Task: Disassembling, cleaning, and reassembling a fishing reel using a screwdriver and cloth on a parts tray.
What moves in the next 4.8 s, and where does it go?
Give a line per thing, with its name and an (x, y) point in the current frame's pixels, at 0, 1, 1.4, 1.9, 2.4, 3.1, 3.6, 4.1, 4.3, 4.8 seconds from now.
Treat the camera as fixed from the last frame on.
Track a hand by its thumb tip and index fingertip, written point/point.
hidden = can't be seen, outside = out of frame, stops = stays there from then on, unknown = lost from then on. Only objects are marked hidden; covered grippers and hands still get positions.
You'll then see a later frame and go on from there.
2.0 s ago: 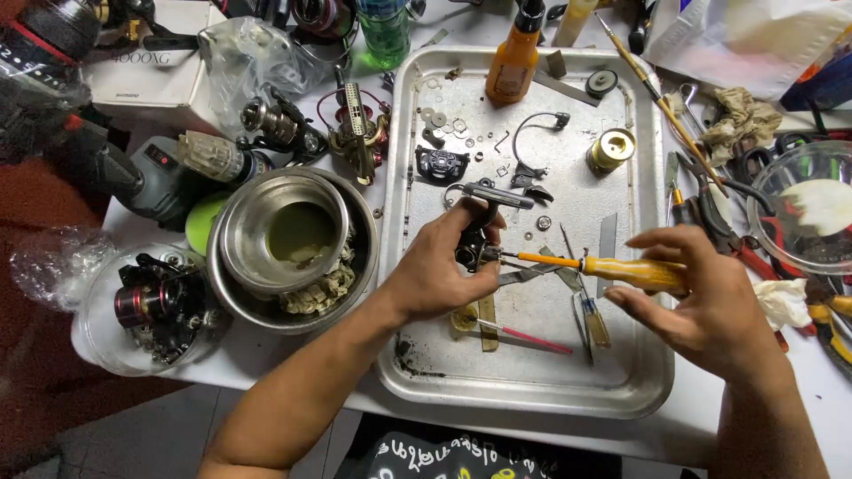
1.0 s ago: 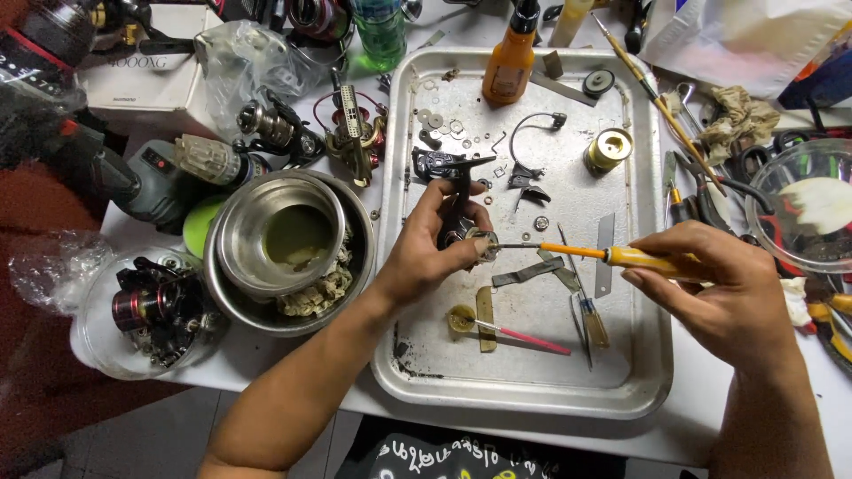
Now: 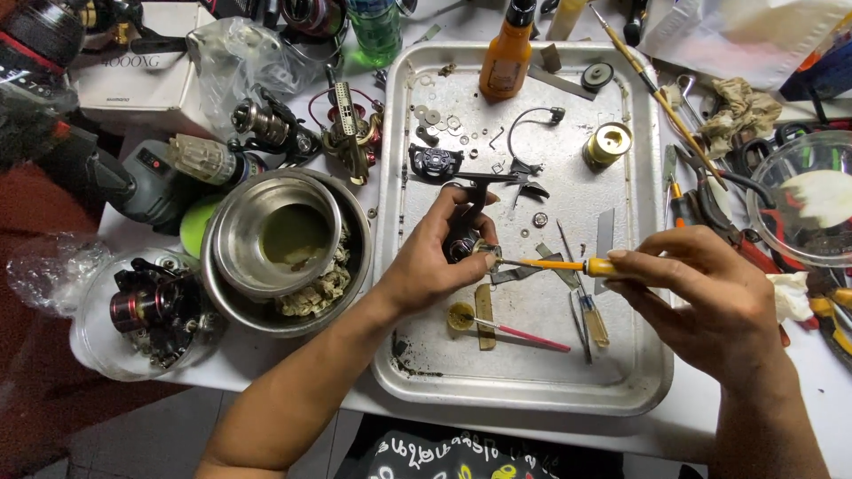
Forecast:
black fishing reel body: (466, 236) (463, 233) (458, 230) (456, 227) (460, 232) (463, 229) (480, 248) (495, 267) (497, 272) (518, 277)
yellow-handled screwdriver: (596, 266) (599, 269) (593, 259) (586, 260) (582, 271) (622, 250) (583, 250) stops
left hand: (492, 258)/(492, 204) (488, 253)/(485, 199) (485, 250)/(485, 194) (480, 248)/(486, 190) (485, 254)/(494, 203) (481, 250)/(486, 187) (487, 271)/(500, 206) (522, 314)/(535, 238) (527, 311)/(537, 242) (527, 309)/(532, 260)
right hand: (612, 281)/(614, 254) (657, 299)/(664, 254) (658, 274)/(669, 250) (642, 268)/(657, 281) (596, 294)/(607, 271) (638, 273)/(645, 249) (590, 267)/(609, 251) (539, 304)/(535, 290) (535, 297)/(533, 296) (542, 292)/(545, 295)

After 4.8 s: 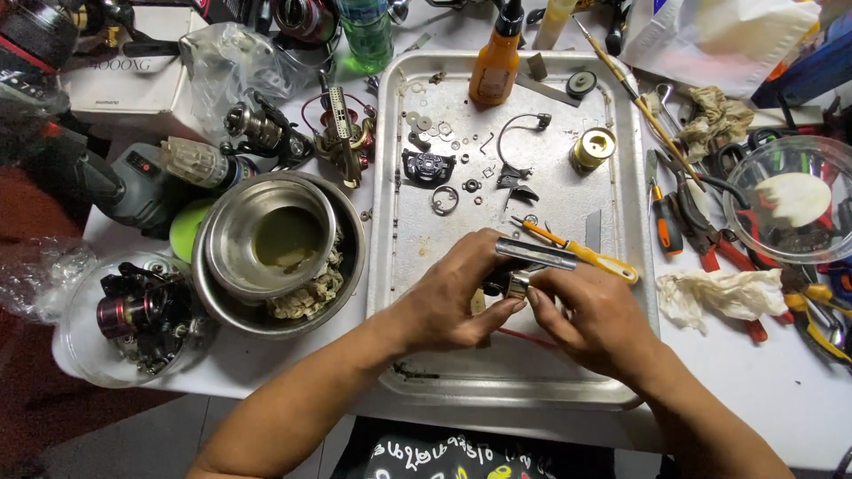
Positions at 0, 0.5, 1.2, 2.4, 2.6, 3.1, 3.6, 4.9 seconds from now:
black fishing reel body: (511, 275) (526, 286) (525, 283) (477, 269) (471, 277) (453, 295) (447, 263) (445, 295)
white tissue cloth: (720, 294) (720, 294) (720, 294) (699, 307) (722, 294) (466, 286) (481, 243) (477, 323)
left hand: (521, 305)/(525, 258) (527, 307)/(540, 270) (525, 305)/(537, 265) (474, 279)/(482, 238) (465, 261)/(490, 247) (477, 271)/(485, 285) (460, 235)/(481, 270) (460, 253)/(507, 173)
right hand: (534, 289)/(537, 293) (545, 290)/(547, 303) (535, 285)/(544, 300) (697, 316)/(724, 299) (737, 298)/(749, 292) (517, 259)/(490, 238) (506, 248)/(502, 221) (485, 323)/(479, 293)

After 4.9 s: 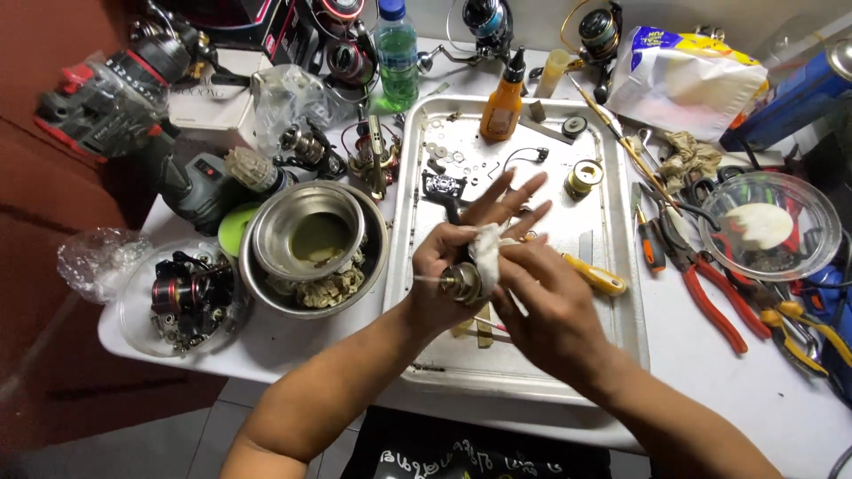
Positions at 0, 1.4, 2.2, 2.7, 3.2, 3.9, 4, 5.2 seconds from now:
black fishing reel body: (459, 266) (519, 239) (475, 232) (474, 235) (480, 254) (508, 265) (499, 264) (493, 248)
white tissue cloth: (487, 255) (562, 261) (516, 245) (477, 220) (471, 242) (550, 237) (506, 226) (546, 244)
left hand: (473, 232)/(511, 171) (488, 220)/(515, 171) (456, 208)/(479, 165) (438, 209)/(476, 163) (492, 289)/(464, 163) (490, 271)/(470, 160) (490, 274)/(473, 164) (443, 232)/(452, 151)
right hand: (492, 283)/(487, 263) (534, 267)/(539, 271) (527, 276)/(529, 267) (471, 272)/(466, 240) (509, 299)/(503, 244) (564, 274)/(562, 258) (519, 284)/(507, 259) (581, 255)/(569, 236)

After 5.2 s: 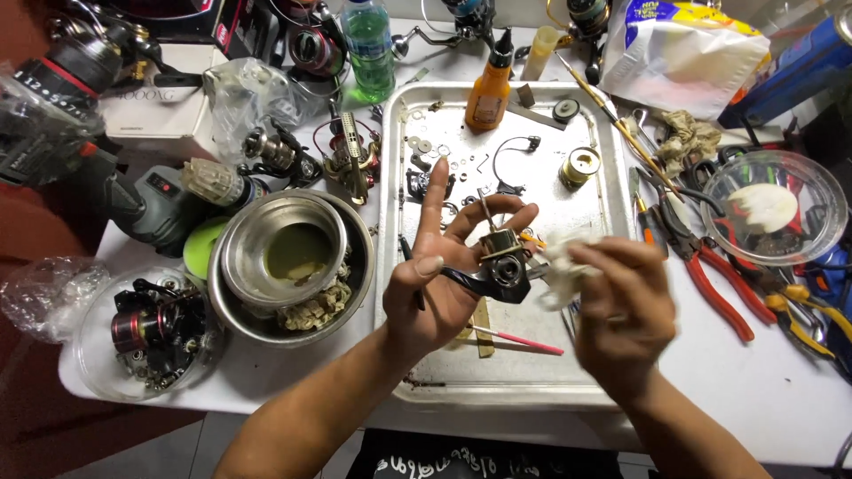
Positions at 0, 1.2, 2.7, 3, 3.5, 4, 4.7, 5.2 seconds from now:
black fishing reel body: (495, 270) (469, 254) (470, 245) (472, 247) (512, 287) (539, 313) (505, 236) (513, 264)
white tissue cloth: (562, 273) (498, 263) (510, 285) (503, 281) (557, 285) (529, 289) (516, 270) (527, 238)
left hand: (439, 259)/(442, 157) (457, 255)/(432, 179) (418, 214)/(442, 198) (413, 218)/(438, 200) (445, 276)/(457, 167) (490, 328)/(477, 189) (489, 256)/(491, 186) (525, 301)/(488, 191)
right hand: (595, 271)/(578, 248) (485, 288)/(484, 272) (528, 281)/(524, 254) (535, 265)/(521, 253) (564, 268)/(535, 265) (557, 343)/(498, 311) (505, 280)/(512, 236) (546, 266)/(531, 235)

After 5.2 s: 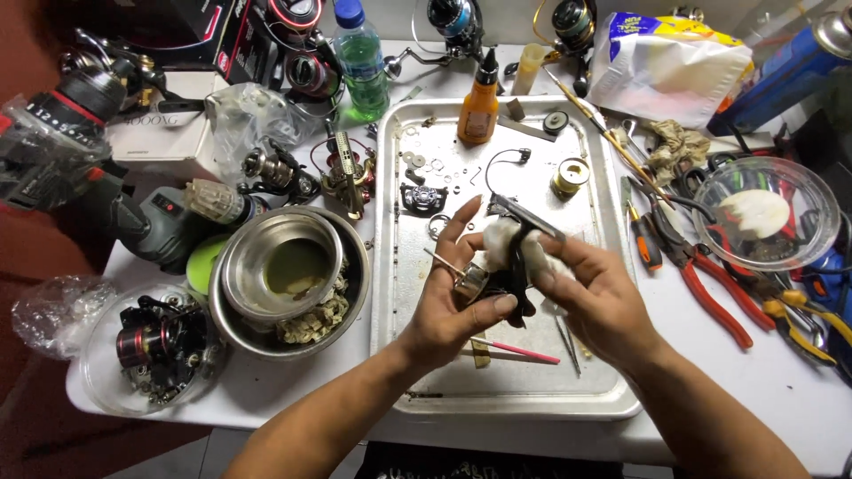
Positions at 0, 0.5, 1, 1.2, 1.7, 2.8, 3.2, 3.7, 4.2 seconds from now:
black fishing reel body: (501, 273) (513, 285) (510, 278) (497, 263) (495, 268) (480, 265) (498, 272) (548, 273) (554, 299)
white tissue cloth: (514, 247) (528, 279) (504, 259) (518, 233) (535, 261) (568, 263) (506, 245) (514, 241) (502, 272)
left hand: (511, 310)/(474, 202) (520, 312)/(527, 231) (509, 293)/(511, 220) (518, 286)/(487, 213) (513, 292)/(487, 215) (490, 288)/(465, 198) (508, 291)/(507, 233) (488, 266)/(508, 238) (494, 268)/(511, 238)
right hand: (533, 274)/(519, 244) (528, 300)/(524, 290) (523, 297)/(515, 278) (526, 267)/(509, 244) (546, 248)/(537, 236) (582, 274)/(588, 258) (578, 247)/(556, 230) (618, 223)/(588, 232) (619, 234)/(583, 257)

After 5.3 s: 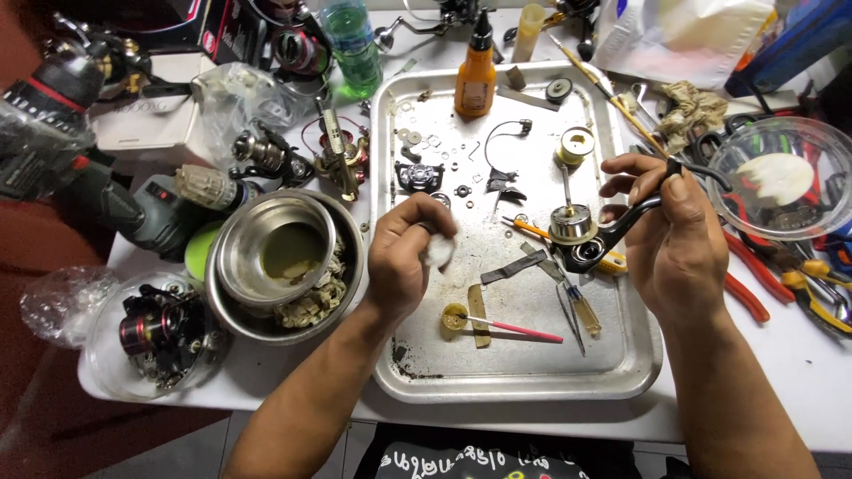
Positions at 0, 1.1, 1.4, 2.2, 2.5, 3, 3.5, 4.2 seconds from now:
black fishing reel body: (588, 239) (585, 232) (577, 237) (528, 258) (518, 259) (532, 299) (535, 302) (515, 281)
white tissue cloth: (439, 250) (439, 247) (461, 260) (482, 266) (471, 217) (477, 229) (484, 240) (602, 206)
left hand: (434, 238)/(448, 235) (435, 262)/(450, 175) (461, 257)/(461, 223) (525, 283)/(523, 239) (518, 288)/(516, 231) (531, 335)/(538, 273) (531, 338)/(539, 280) (521, 319)/(515, 262)
right hand: (675, 181)/(639, 204) (668, 184)/(644, 200) (654, 191)/(632, 206) (613, 228)/(577, 230) (552, 254)/(538, 192) (509, 295)/(506, 237) (504, 290)/(500, 277) (623, 205)/(637, 166)

